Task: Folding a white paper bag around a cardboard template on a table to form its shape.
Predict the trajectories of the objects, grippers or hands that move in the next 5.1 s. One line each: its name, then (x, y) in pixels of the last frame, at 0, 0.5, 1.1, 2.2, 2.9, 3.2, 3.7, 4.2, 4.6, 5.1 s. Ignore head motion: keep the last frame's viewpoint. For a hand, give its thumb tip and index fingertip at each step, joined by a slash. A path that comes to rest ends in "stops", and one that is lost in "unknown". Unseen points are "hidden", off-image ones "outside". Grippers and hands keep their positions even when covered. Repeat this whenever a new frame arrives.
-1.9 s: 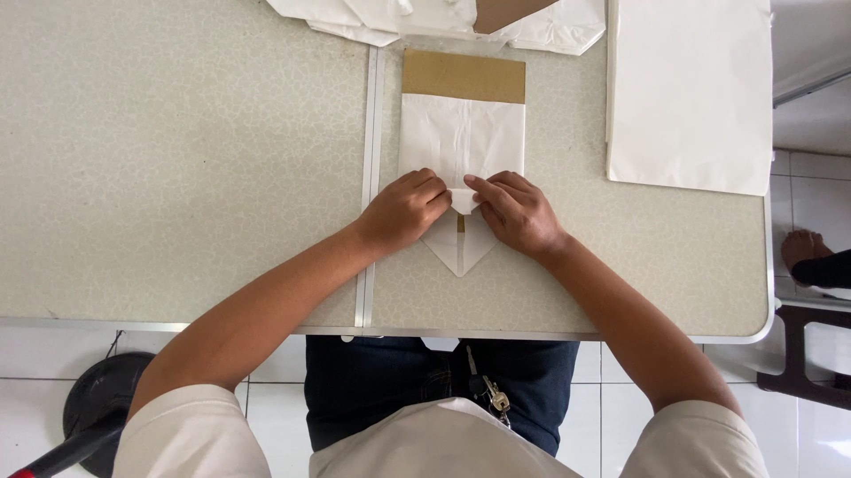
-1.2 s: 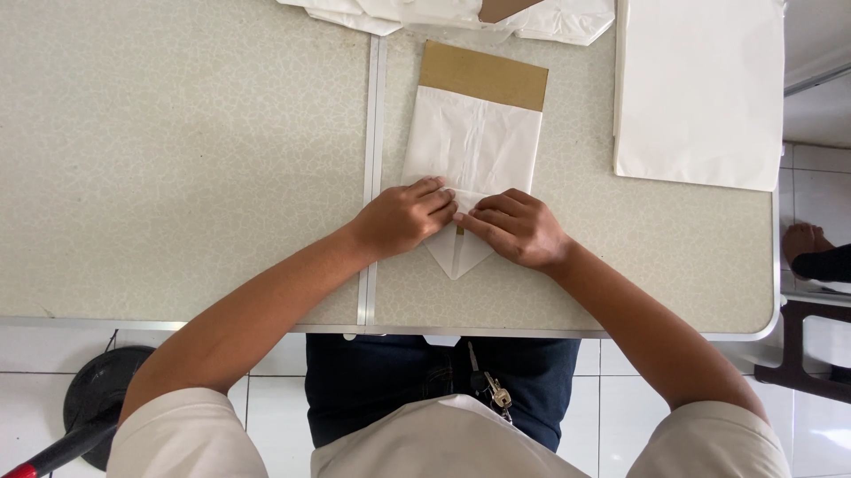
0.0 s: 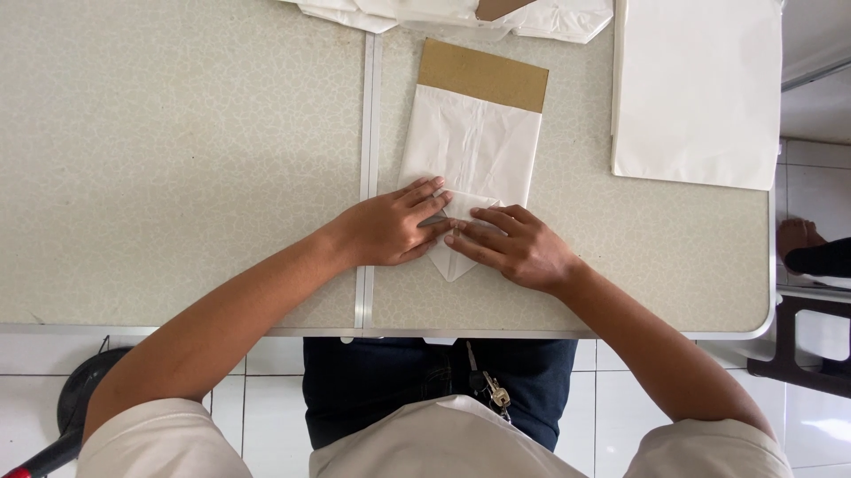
white paper bag: (468, 161) (469, 162) (470, 163) (455, 236) (457, 215) (458, 205) (459, 185) (461, 179) stops
brown cardboard template: (484, 74) (483, 77) (481, 77) (452, 169) (461, 153) (462, 138) (463, 116) (465, 108) (462, 108) (459, 100)
left hand: (435, 243)/(455, 224) (429, 239)/(456, 218) (424, 243)/(447, 206) (427, 339)/(438, 303) (451, 301)/(443, 294) (443, 295)/(443, 292) (441, 284)/(452, 272) (437, 273)/(443, 269) stops
right hand: (470, 246)/(445, 240) (501, 223)/(480, 200) (512, 221)/(519, 179) (458, 342)/(443, 337) (466, 300)/(462, 283) (461, 296)/(457, 268) (461, 281)/(450, 272) (454, 280)/(454, 281) (451, 279)/(452, 275) (483, 173)/(485, 132)

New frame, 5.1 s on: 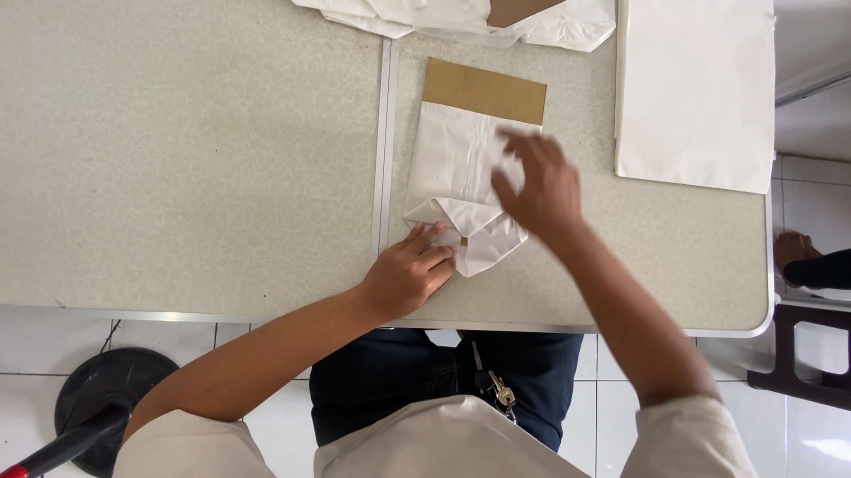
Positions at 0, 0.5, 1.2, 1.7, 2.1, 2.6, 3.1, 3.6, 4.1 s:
brown cardboard template: (484, 90) (472, 72) (472, 72) (472, 72) (472, 72) (472, 72) (472, 72) (500, 87) (502, 87)
right hand: (495, 170)/(498, 131) (453, 12)/outside (418, 13)/outside (448, 52)/(436, 31) (498, 250)/(481, 230) (482, 257)/(472, 229) (487, 258)/(479, 227) (487, 259)/(486, 230) (488, 253)/(486, 225)

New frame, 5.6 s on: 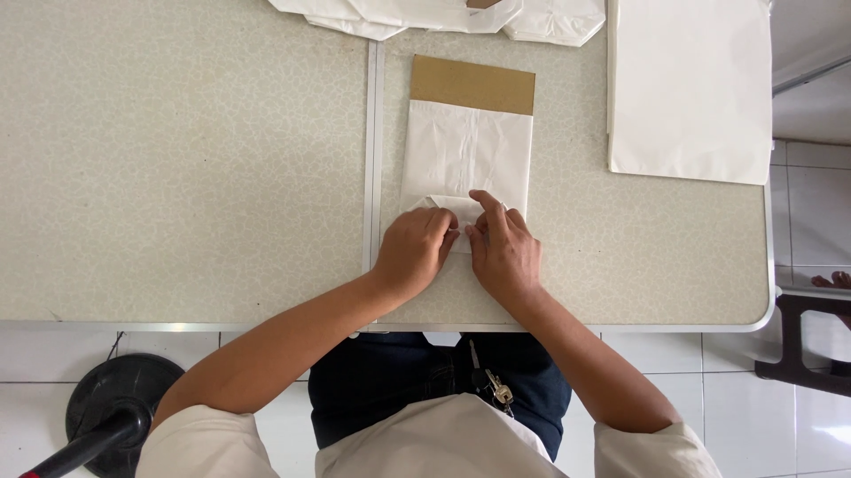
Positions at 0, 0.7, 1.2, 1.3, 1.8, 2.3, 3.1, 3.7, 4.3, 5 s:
left hand: (453, 231)/(451, 227) (454, 221)/(443, 217) (463, 233)/(442, 213) (455, 235)/(440, 212) (455, 243)/(433, 217) (438, 244)/(426, 221) (456, 206)/(426, 204) (428, 194)/(412, 203) (431, 193)/(416, 201) (455, 194)/(413, 178)
right hand: (473, 225)/(475, 191) (475, 225)/(489, 190) (476, 224)/(488, 176) (478, 231)/(485, 178) (481, 246)/(482, 186) (487, 253)/(481, 189) (476, 195)/(501, 163) (498, 197)/(511, 169) (488, 192)/(505, 162) (480, 191)/(502, 163)

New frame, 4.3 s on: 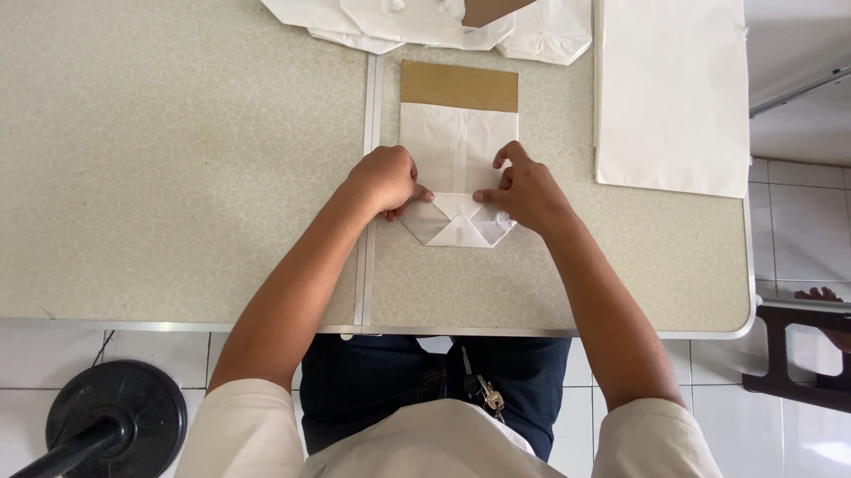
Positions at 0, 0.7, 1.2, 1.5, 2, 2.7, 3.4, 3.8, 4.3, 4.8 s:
left hand: (426, 198)/(411, 205) (449, 199)/(409, 183) (448, 213)/(409, 192) (446, 216)/(411, 191) (462, 216)/(408, 193) (447, 226)/(413, 196) (438, 225)/(431, 194) (425, 198)/(421, 201) (416, 198)/(419, 198) (419, 200)/(414, 205)
right hand: (480, 199)/(497, 170) (473, 197)/(494, 171) (474, 211)/(495, 177) (473, 214)/(493, 176) (472, 217)/(498, 177) (477, 240)/(489, 179) (473, 250)/(482, 171) (477, 205)/(478, 156) (491, 204)/(483, 159) (490, 207)/(487, 154)

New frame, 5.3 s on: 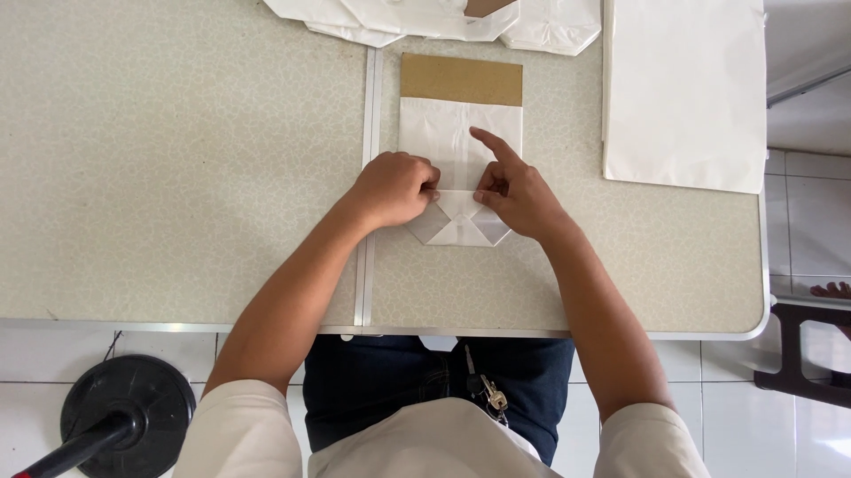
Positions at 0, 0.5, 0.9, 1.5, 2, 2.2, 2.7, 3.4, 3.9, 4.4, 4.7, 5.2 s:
white paper bag: (460, 169) (458, 171) (460, 173) (426, 198) (432, 183) (433, 158) (435, 154) (428, 149) (436, 145) stops
brown cardboard template: (461, 80) (456, 79) (449, 82) (365, 133) (366, 137) (351, 124) (351, 120) (342, 116) stops
left hand: (433, 195)/(424, 203) (438, 190)/(433, 196) (413, 138)/(403, 131) (397, 107)/(371, 102) (359, 85)/(351, 112) (339, 68)/(332, 99) (338, 66)/(327, 100) (328, 62)/(320, 96) stops
right hand: (482, 200)/(473, 134) (469, 188)/(461, 145) (469, 193)/(465, 152) (460, 209)/(439, 187) (499, 171)/(541, 135) (523, 174)/(567, 132) (534, 174)/(570, 123) (497, 186)/(511, 143) (527, 178)/(561, 129) (522, 179)/(561, 124) (528, 181)/(556, 126) (529, 180)/(553, 129)

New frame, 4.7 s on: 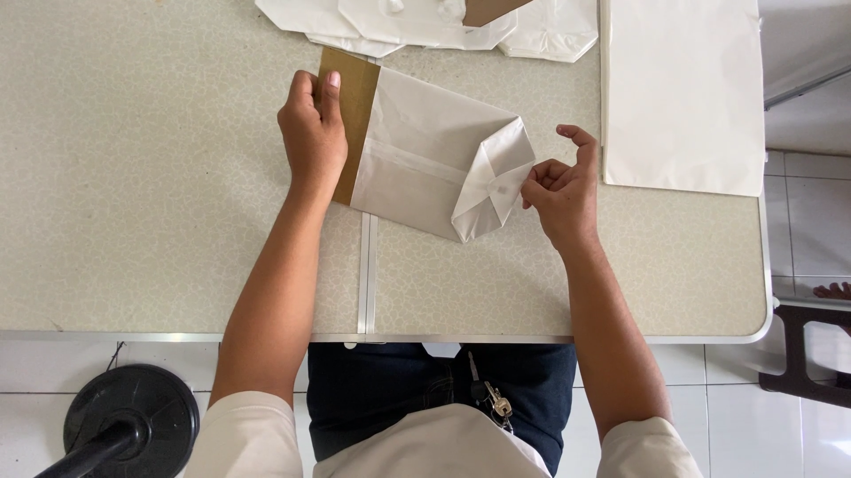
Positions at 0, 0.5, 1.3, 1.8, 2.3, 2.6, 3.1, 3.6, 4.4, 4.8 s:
white paper bag: (440, 155) (441, 155) (440, 148) (444, 148) (446, 147) (496, 142) (488, 148) (472, 143) stops
brown cardboard template: (348, 125) (349, 125) (346, 125) (349, 124) (359, 120) (402, 123) (391, 136) (373, 128) stops
left hand: (331, 75)/(325, 107) (332, 75)/(324, 108) (327, 74)/(321, 106) (330, 75)/(323, 107) (369, 101)/(336, 68) (373, 107)/(386, 76) (391, 120)/(367, 80) (377, 104)/(384, 79) (368, 106)/(378, 88) (375, 105)/(381, 89)
right hand: (529, 188)/(556, 134) (530, 188)/(554, 136) (523, 194)/(547, 134) (525, 190)/(543, 139) (528, 188)/(546, 138) (571, 169)/(595, 136) (571, 166)/(600, 132) (558, 166)/(589, 125) (554, 163)/(583, 121) (496, 168)/(598, 116)

